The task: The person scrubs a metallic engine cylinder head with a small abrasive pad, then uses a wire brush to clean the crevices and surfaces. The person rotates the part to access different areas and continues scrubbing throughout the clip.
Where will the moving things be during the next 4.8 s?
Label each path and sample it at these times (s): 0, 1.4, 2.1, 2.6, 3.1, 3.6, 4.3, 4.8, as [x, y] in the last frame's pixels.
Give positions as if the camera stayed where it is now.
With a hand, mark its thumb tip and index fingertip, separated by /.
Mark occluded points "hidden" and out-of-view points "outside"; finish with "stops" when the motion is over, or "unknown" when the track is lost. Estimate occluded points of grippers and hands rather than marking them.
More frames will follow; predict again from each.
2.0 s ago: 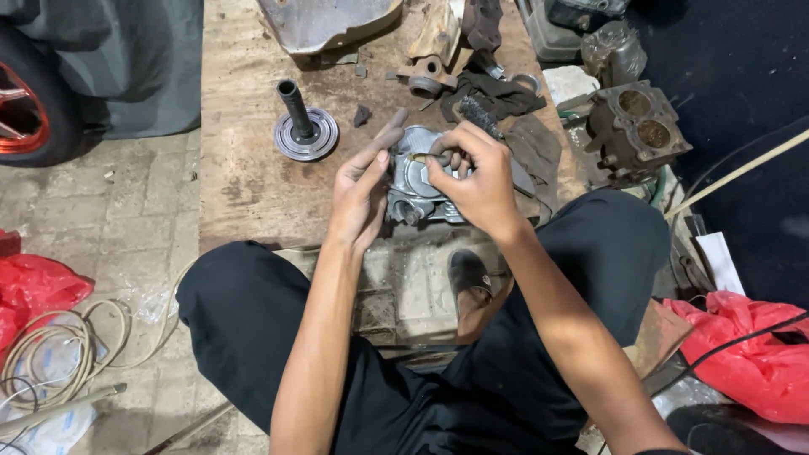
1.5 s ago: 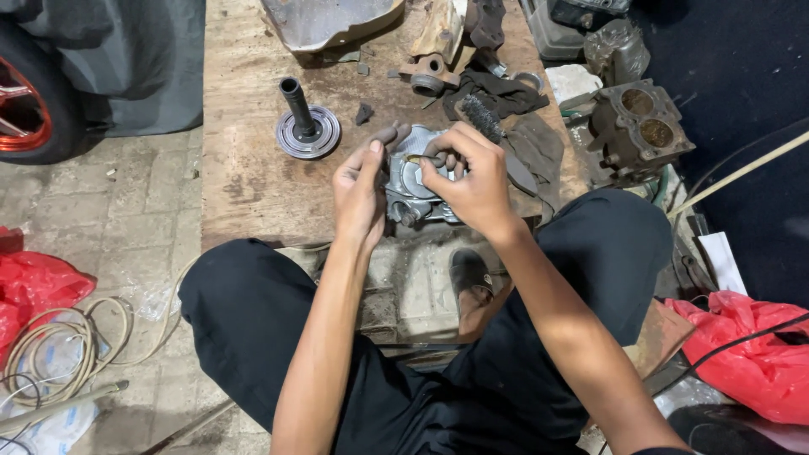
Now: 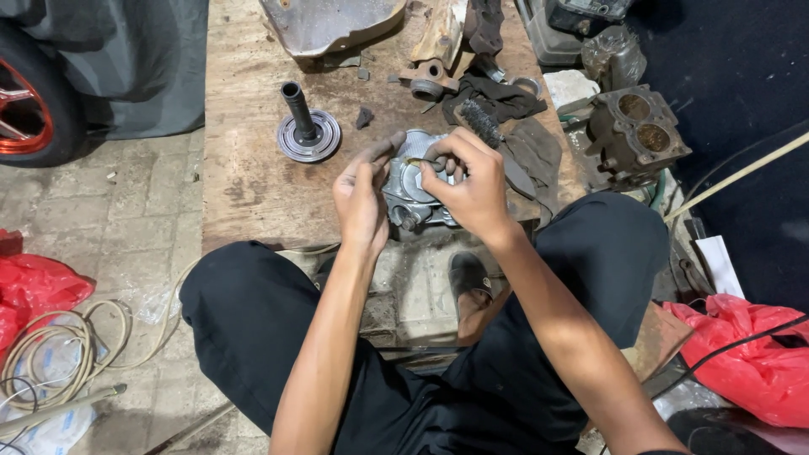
silver finned cylinder head: [418, 183] [418, 183] [427, 184] [425, 181] [430, 184] [436, 189] stops
small abrasive pad: [415, 162] [414, 162] [421, 151] [413, 166] [419, 157] [429, 166] [430, 184] [428, 182]
left hand: [379, 161]/[391, 140] [377, 156]/[384, 139] [453, 230]/[405, 125] [453, 218]/[400, 121] [436, 204]/[407, 125] [440, 216]/[411, 140] stops
right hand: [424, 163]/[429, 161] [423, 162]/[428, 161] [432, 152]/[431, 147] [423, 168]/[432, 164] [424, 158]/[432, 150] [439, 165]/[439, 157] [435, 175]/[439, 177] [431, 178]/[441, 174]

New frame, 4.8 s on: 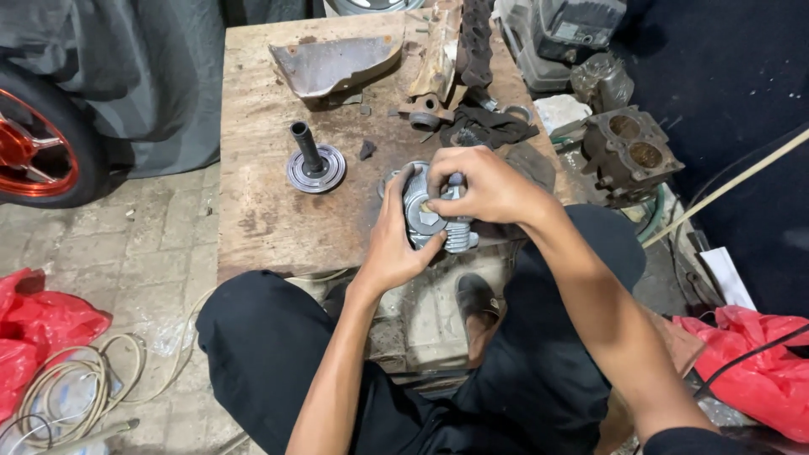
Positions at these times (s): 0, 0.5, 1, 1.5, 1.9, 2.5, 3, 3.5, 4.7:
small abrasive pad: [427, 206] [425, 206] [411, 208] [426, 216] [428, 214] [414, 210] [422, 198] [420, 203] [414, 202]
right hand: [430, 202]/[439, 198] [427, 205]/[439, 195] [415, 206]/[423, 196] [427, 213]/[441, 197] [427, 211]/[438, 193] [415, 208]/[420, 195] stops

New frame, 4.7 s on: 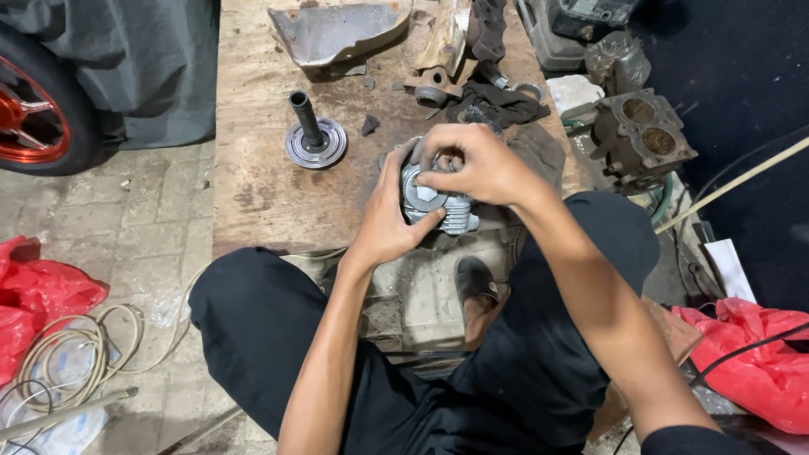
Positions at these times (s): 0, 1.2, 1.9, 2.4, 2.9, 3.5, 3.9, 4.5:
small abrasive pad: [417, 181] [425, 185] [425, 185] [442, 159] [430, 180] [419, 182] [421, 184] [414, 178]
right hand: [418, 178]/[430, 170] [426, 182]/[435, 173] [426, 182]/[432, 173] [445, 159]/[446, 145] [434, 181]/[434, 175] [419, 185]/[439, 170] [423, 187]/[430, 161] [418, 185]/[417, 165]

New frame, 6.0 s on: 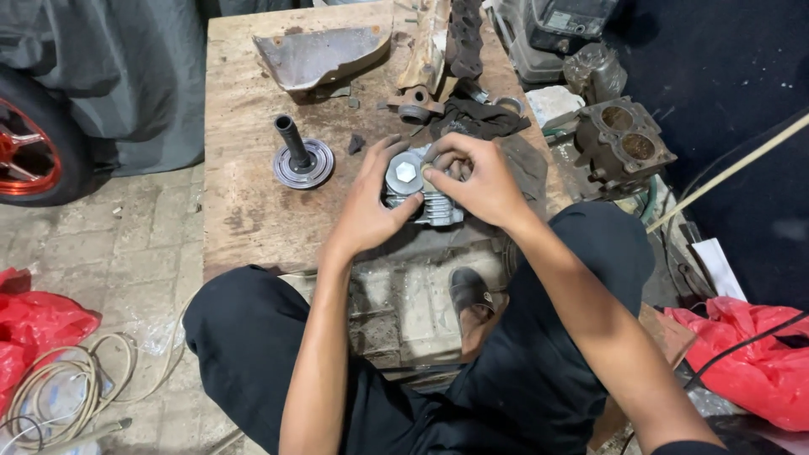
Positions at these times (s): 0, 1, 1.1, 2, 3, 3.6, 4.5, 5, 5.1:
silver finned cylinder head: [420, 185] [419, 191] [419, 192] [423, 193] [423, 198] [423, 201] stops
small abrasive pad: [427, 169] [423, 173] [425, 193] [458, 149] [461, 155] [431, 189] [460, 175] [446, 185] [437, 186]
left hand: [419, 202]/[408, 144] [419, 211]/[410, 152] [418, 212]/[409, 152] [421, 214]/[412, 153] [423, 227]/[415, 170] stops
right hand: [432, 175]/[430, 160] [424, 175]/[425, 161] [425, 185]/[425, 173] [458, 152]/[455, 142] [467, 161]/[459, 155] [436, 193]/[435, 180] [471, 182]/[474, 174] [457, 186]/[449, 173] [457, 191]/[435, 171]

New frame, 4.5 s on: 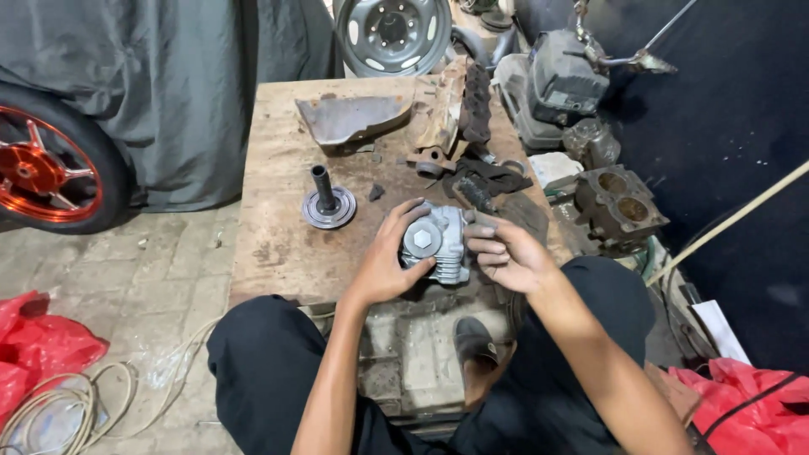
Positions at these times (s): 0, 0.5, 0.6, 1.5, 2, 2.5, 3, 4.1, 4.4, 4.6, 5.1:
silver finned cylinder head: [435, 244] [435, 244] [434, 242] [427, 241] [426, 240] [425, 238] [428, 232] [424, 235] stops
small abrasive pad: [470, 217] [457, 225] [449, 225] [434, 231] [428, 240] [442, 211] [451, 189] [440, 216] [429, 223] [435, 206] [436, 211]
left hand: [432, 267]/[429, 212] [433, 264]/[431, 210] [434, 263]/[432, 209] [426, 259]/[428, 207] [423, 261]/[429, 209] [424, 255]/[426, 207] [428, 248]/[423, 204] [436, 247]/[407, 202] [403, 212]/[406, 203] [393, 213]/[407, 204] [392, 220]/[408, 203]
right hand: [480, 224]/[482, 217] [466, 226]/[460, 215] [467, 231]/[448, 212] [437, 244]/[436, 242] [437, 262]/[429, 258] [449, 212]/[445, 207] [459, 213]/[453, 208] [450, 212]/[441, 211] [434, 225]/[432, 224] [439, 214]/[434, 210] [446, 207]/[433, 207]

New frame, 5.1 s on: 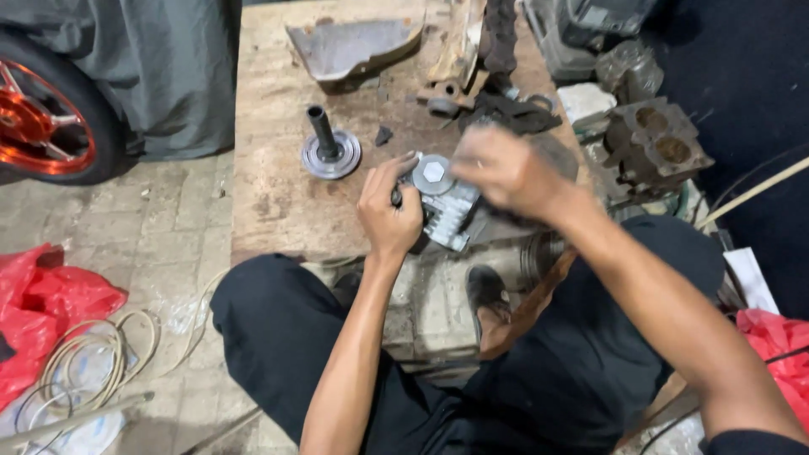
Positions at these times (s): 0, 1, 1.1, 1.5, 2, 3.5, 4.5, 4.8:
small abrasive pad: [454, 168] [452, 169] [440, 190] [446, 182] [442, 190] [446, 187] [459, 174] [456, 176]
right hand: [464, 164]/[450, 164] [480, 189]/[450, 175] [469, 205]/[442, 198] [468, 186]/[443, 182] [470, 203]/[443, 197] [471, 195]/[440, 191] [478, 185]/[455, 179] [476, 188]/[451, 180]

